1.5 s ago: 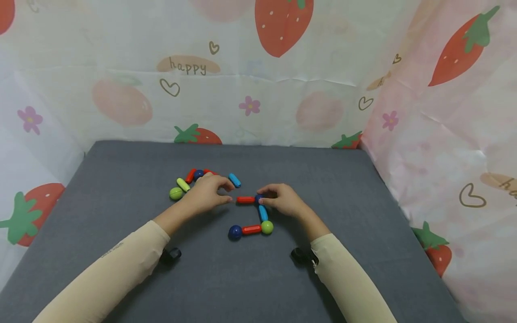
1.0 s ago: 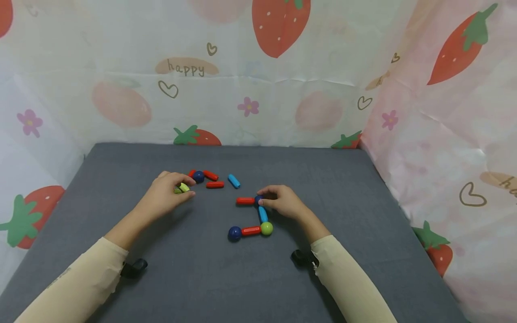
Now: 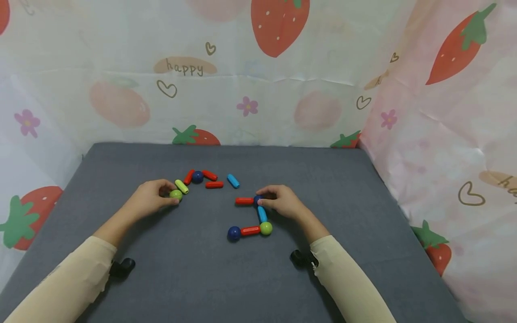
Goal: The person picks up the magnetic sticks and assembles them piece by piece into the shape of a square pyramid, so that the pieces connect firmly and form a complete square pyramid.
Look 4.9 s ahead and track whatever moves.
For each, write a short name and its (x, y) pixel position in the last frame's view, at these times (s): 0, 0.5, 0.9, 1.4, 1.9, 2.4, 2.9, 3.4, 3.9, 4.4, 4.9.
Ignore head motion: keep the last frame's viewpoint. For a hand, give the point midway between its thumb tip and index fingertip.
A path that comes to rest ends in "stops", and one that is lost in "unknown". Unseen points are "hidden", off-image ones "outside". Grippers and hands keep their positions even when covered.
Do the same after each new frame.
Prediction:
green magnetic ball: (175, 196) (180, 194) (195, 193) (215, 197) (225, 201) (229, 203) stops
left hand: (182, 193) (186, 192) (199, 191) (217, 196) (226, 199) (230, 201) (230, 203) (221, 199) (193, 188) (185, 185) (188, 187)

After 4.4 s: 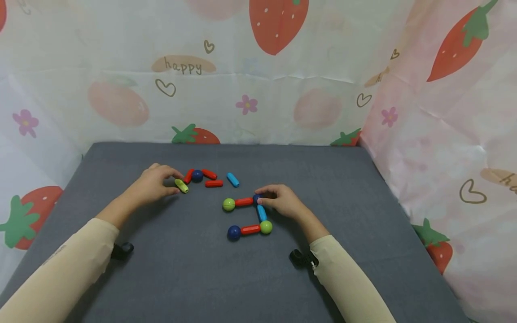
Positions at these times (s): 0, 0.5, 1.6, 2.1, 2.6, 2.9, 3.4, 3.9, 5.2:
magnetic stick and ball frame: (250, 216) (250, 216) (250, 216) (250, 216) (250, 216) (249, 216) (249, 215) (247, 215) (235, 219)
green magnetic ball: (229, 205) (229, 205) (229, 205) (229, 205) (229, 205) (229, 205) (230, 201) (229, 201) (218, 206)
yellow-green magnetic stick: (181, 186) (181, 187) (190, 191) (206, 203) (218, 212) (219, 213) (224, 214) (229, 215) (219, 219)
left hand: (184, 184) (187, 187) (195, 192) (211, 200) (221, 208) (222, 208) (226, 208) (228, 209) (219, 215)
right hand: (254, 194) (253, 194) (253, 194) (253, 194) (253, 194) (253, 194) (254, 194) (254, 194) (243, 197)

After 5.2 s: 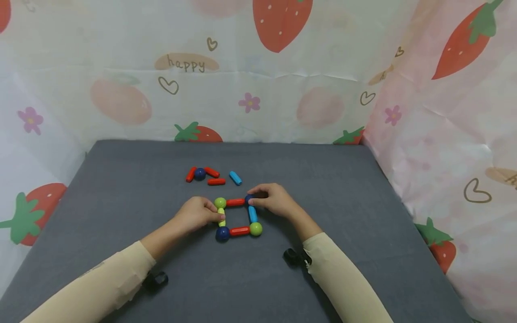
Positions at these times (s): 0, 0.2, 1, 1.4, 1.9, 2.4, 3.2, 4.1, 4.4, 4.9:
red magnetic stick: (191, 174) (191, 174) (191, 174) (191, 174) (192, 172) (192, 172) (182, 168) (207, 200) (215, 213) (220, 220)
left hand: (221, 213) (218, 213) (207, 199) (194, 180) (193, 174) (192, 175) (184, 170) (209, 201) (215, 213) (219, 221)

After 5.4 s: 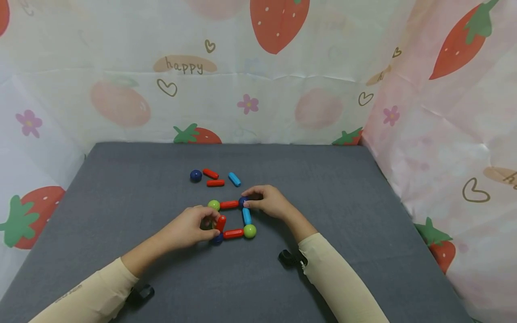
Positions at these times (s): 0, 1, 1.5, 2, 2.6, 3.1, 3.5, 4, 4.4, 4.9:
green magnetic ball: (214, 205) (213, 206) (211, 209) (210, 211) (209, 215) (215, 221) (220, 225) stops
yellow-green magnetic stick: hidden hidden (217, 225) (216, 225) (217, 227) (228, 230) (234, 232) stops
red magnetic stick: (221, 223) (220, 225) (225, 227) (224, 227) (228, 228) (243, 228) (250, 228) stops
left hand: (220, 224) (219, 226) (224, 227) (211, 207) (211, 212) (217, 218) (221, 221) (217, 207) (211, 183) (216, 180)
right hand: (240, 197) (239, 196) (236, 193) (234, 193) (239, 192) (253, 206) (257, 209) stops

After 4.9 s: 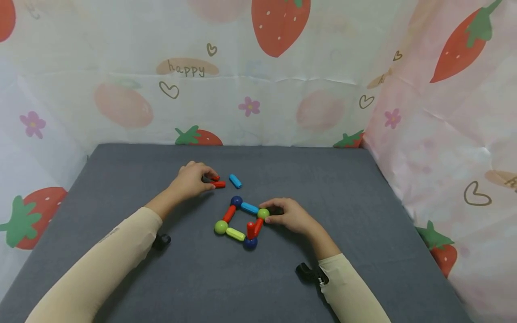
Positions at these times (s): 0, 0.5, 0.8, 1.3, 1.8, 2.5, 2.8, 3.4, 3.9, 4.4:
red magnetic stick: (218, 185) (218, 185) (218, 185) (219, 180) (220, 181) (223, 194) (223, 202) (225, 216) (227, 218) (226, 220)
left hand: (217, 181) (218, 182) (219, 184) (220, 182) (220, 183) (224, 196) (223, 204) (226, 215) (226, 218) (223, 223)

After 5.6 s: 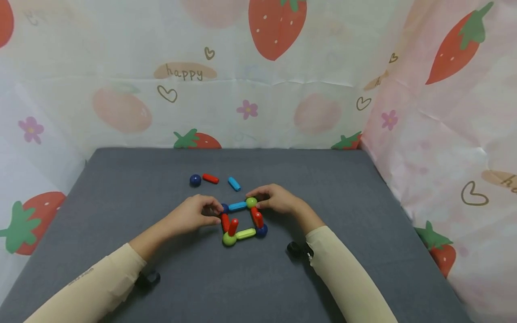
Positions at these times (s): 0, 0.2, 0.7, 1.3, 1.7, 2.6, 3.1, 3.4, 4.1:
green magnetic ball: (229, 239) (229, 239) (230, 239) (238, 241) (246, 240) (261, 237) stops
yellow-green magnetic stick: (246, 233) (246, 233) (246, 232) (251, 230) (256, 226) (264, 216) stops
red magnetic stick: (259, 220) (259, 220) (259, 217) (261, 214) (261, 208) (262, 201) stops
red magnetic stick: (233, 227) (233, 227) (233, 227) (240, 229) (247, 227) (261, 224) stops
left hand: (222, 214) (221, 204) (223, 206) (221, 212) (222, 218) (224, 215) (216, 179) stops
right hand: (248, 198) (248, 198) (251, 197) (261, 215) (261, 210) (260, 203) stops

